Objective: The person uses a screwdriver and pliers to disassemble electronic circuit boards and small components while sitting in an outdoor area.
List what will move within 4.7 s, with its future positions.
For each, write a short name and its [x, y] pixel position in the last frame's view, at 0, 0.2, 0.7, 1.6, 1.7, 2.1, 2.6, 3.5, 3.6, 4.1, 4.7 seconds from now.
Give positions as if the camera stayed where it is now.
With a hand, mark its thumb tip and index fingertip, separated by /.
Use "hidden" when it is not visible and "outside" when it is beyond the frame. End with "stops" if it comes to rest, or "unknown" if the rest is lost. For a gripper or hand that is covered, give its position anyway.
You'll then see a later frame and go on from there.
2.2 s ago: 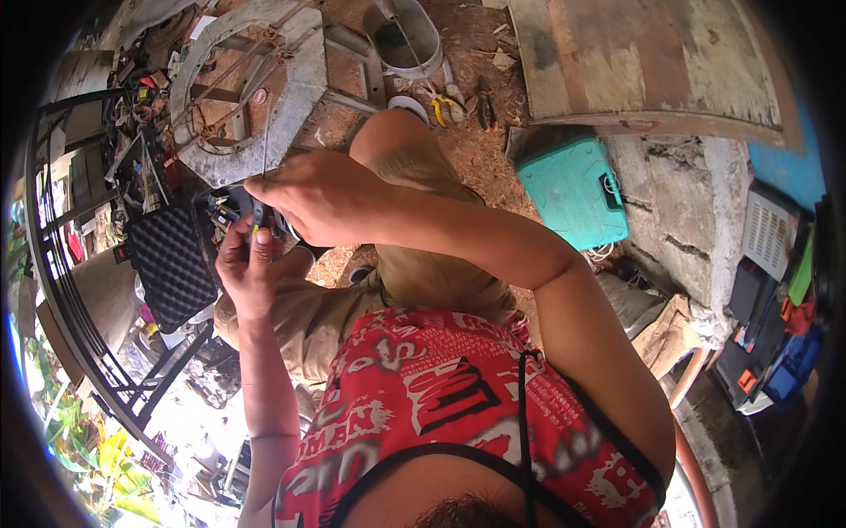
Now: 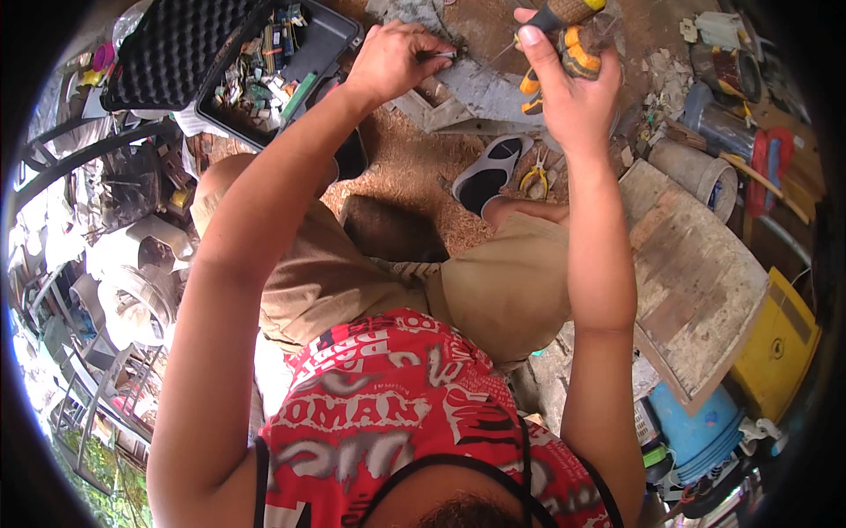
yellow and black screwdriver: [553, 18] [523, 20] [498, 25] [492, 23] [492, 23] [493, 24] [489, 25] [479, 22] [482, 20] [477, 20] outside
cutting pliers with orange and black handles: [571, 55] [549, 44] [528, 47] [517, 52] [517, 51] [520, 53] [515, 54] [576, 44] [592, 36] [760, 64] [530, 97]
left hand: [442, 58]/[447, 44] [449, 61]/[443, 53] [444, 63]/[443, 55] [447, 63]/[444, 56] [447, 63]/[445, 56] [447, 64]/[444, 57] [454, 66]/[448, 55] [454, 61]/[443, 56] [455, 62]/[444, 57] [453, 58]/[442, 55] [468, 48]/[453, 40]
right hand: [525, 34]/[540, 10] [517, 17]/[537, 7] [502, 26]/[529, 9] [488, 31]/[518, 2] [487, 31]/[518, 2] [488, 34]/[520, 5] [484, 36]/[513, 8] [578, 80]/[614, 7] [579, 68]/outside [616, 17]/outside [532, 111]/[554, 84]

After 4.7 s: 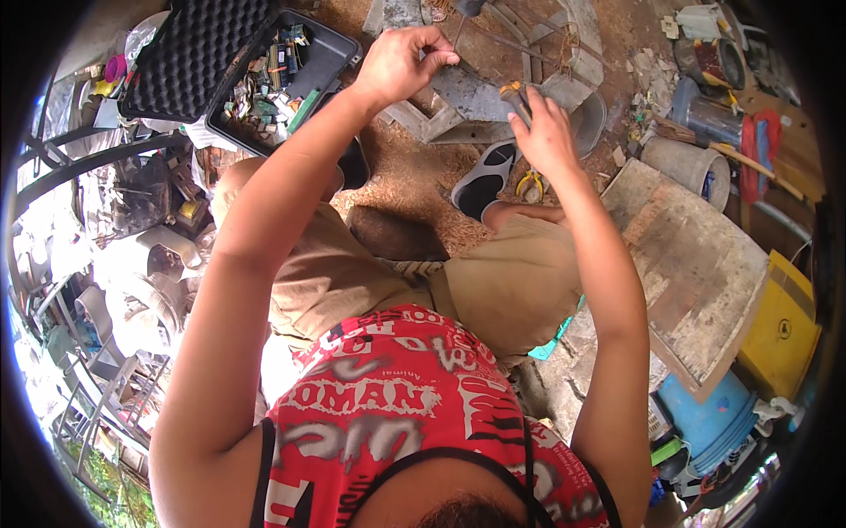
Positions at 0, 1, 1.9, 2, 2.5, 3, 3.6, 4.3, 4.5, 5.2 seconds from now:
yellow and black screwdriver: [467, 9] [502, 43] [506, 67] [509, 57] [511, 22] [495, 12] [500, 1] [486, 14] [513, 13] [512, 15]
small green circuit board with metal shield: [447, 57] [431, 54] [440, 49] [435, 45] [437, 28] [441, 30] [437, 24] [435, 23] [434, 25] [433, 37]
left hand: [454, 57]/[440, 50] [438, 35]/[437, 30] [435, 39]/[452, 29] [431, 33]/[445, 23] [421, 18]/[456, 21] [416, 8]/[460, 25] [419, 11]/[454, 16] [418, 12]/[444, 11] [420, 11]/[448, 10] [442, 30]/[439, 35]
right hand: [517, 111]/[536, 85] [518, 68]/[518, 57] [491, 98]/[488, 94] [500, 93]/[498, 84] [538, 95]/[514, 57] [520, 94]/[493, 53] [510, 85]/[489, 54] [474, 81]/[466, 51] [500, 78]/[484, 48] [502, 86]/[479, 54]

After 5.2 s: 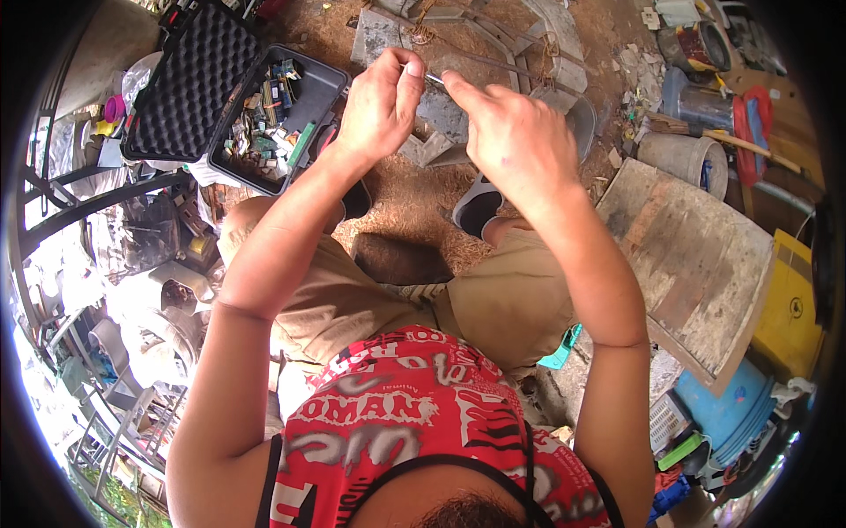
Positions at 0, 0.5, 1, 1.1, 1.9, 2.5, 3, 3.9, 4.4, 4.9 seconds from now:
yellow and black screwdriver: [439, 81] [484, 88] [491, 94] [511, 96] [448, 104] [435, 82] [442, 88] [442, 88] hidden hidden
cutting pliers with orange and black handles: [498, 115] [498, 115] [498, 115] [498, 115] [498, 115] [498, 115] [502, 120] [508, 44] [497, 102] [502, 111]
small green circuit board with metal shield: [412, 69] [416, 67] [415, 74] [417, 74] [357, 49] [368, 44] [391, 46] [365, 36] [420, 50] [421, 49]
left hand: [419, 62]/[418, 66] [437, 85]/[418, 62] [433, 83]/[418, 74] [433, 85]/[418, 74] [332, 31]/[367, 20] [356, 36]/[374, 18] [378, 39]/[395, 11] [353, 32]/[359, 17] [407, 44]/[414, 30] [411, 42]/[417, 31]
right hand: [482, 111]/[457, 82] [493, 103]/[470, 78] [492, 106]/[465, 81] [487, 96]/[474, 84] [461, 122]/[457, 102] [432, 107]/[450, 74] [511, 145]/[522, 111] [493, 67]/[512, 75] [547, 127]/[533, 106] [494, 175]/[516, 139]

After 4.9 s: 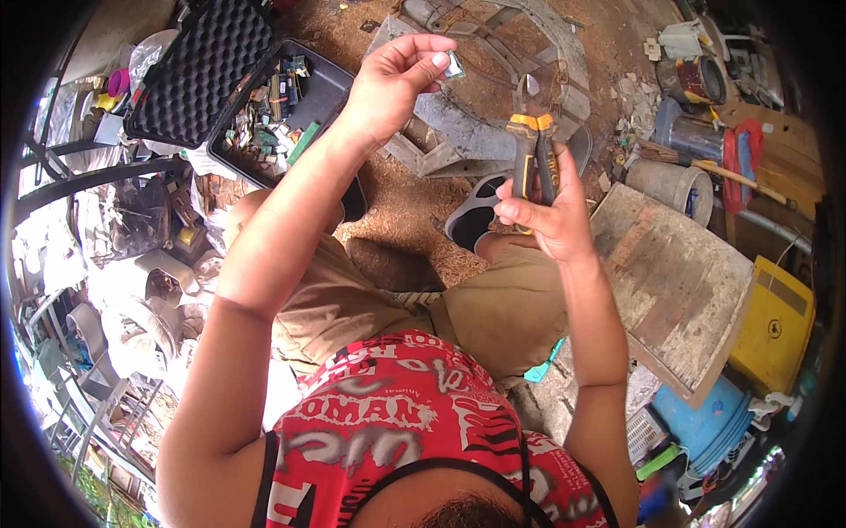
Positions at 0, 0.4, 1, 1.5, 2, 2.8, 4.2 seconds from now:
cutting pliers with orange and black handles: [531, 136] [509, 162] [552, 114] [520, 85] [519, 86] [506, 86] [514, 163]
small green circuit board with metal shield: [452, 65] [444, 62] [452, 70] [452, 73] [453, 71] [442, 64] [458, 105]
left hand: [444, 57]/[450, 46] [437, 53]/[442, 42] [447, 60]/[453, 50] [453, 66]/[456, 56] [450, 63]/[455, 49] [440, 52]/[444, 41] [449, 121]/[467, 78]
right hand: [509, 192]/[531, 160] [507, 203]/[503, 183] [556, 151]/[542, 135] [570, 115]/[556, 90] [571, 116]/[550, 90] [531, 118]/[533, 100] [542, 178]/[549, 220]

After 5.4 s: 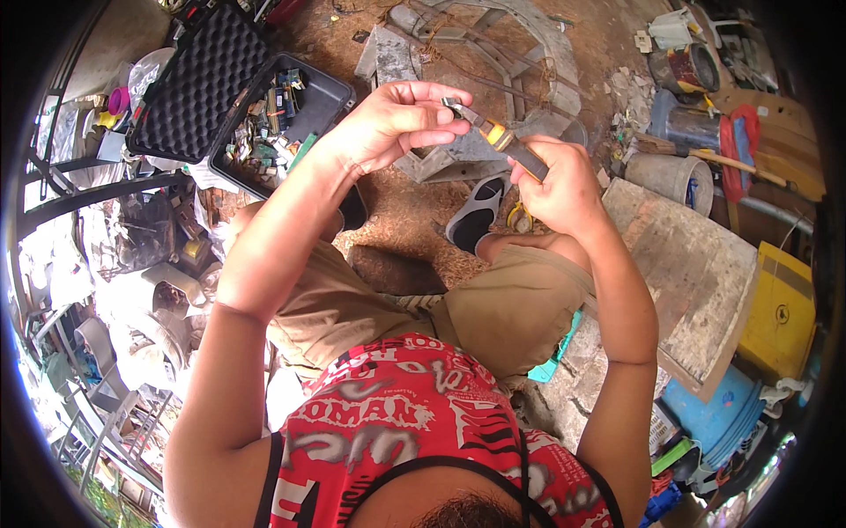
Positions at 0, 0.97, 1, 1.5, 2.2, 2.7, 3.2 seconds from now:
cutting pliers with orange and black handles: [502, 140] [504, 132] [510, 128] [501, 125] [515, 101] [554, 113] [479, 200]
small green circuit board with metal shield: [452, 107] [454, 91] [449, 88] [456, 95] [447, 193] [427, 87] [581, 150]
left hand: [444, 113]/[463, 97] [445, 95]/[453, 88] [442, 90]/[450, 83] [446, 100]/[451, 90] [448, 190]/[454, 182] [423, 87]/[432, 78] [590, 142]/[583, 134]
right hand: [526, 171]/[520, 168] [523, 179]/[506, 159] [526, 172]/[514, 146] [522, 158]/[523, 140] [525, 149]/[517, 146] [551, 155]/[548, 136] [482, 228]/[483, 216]

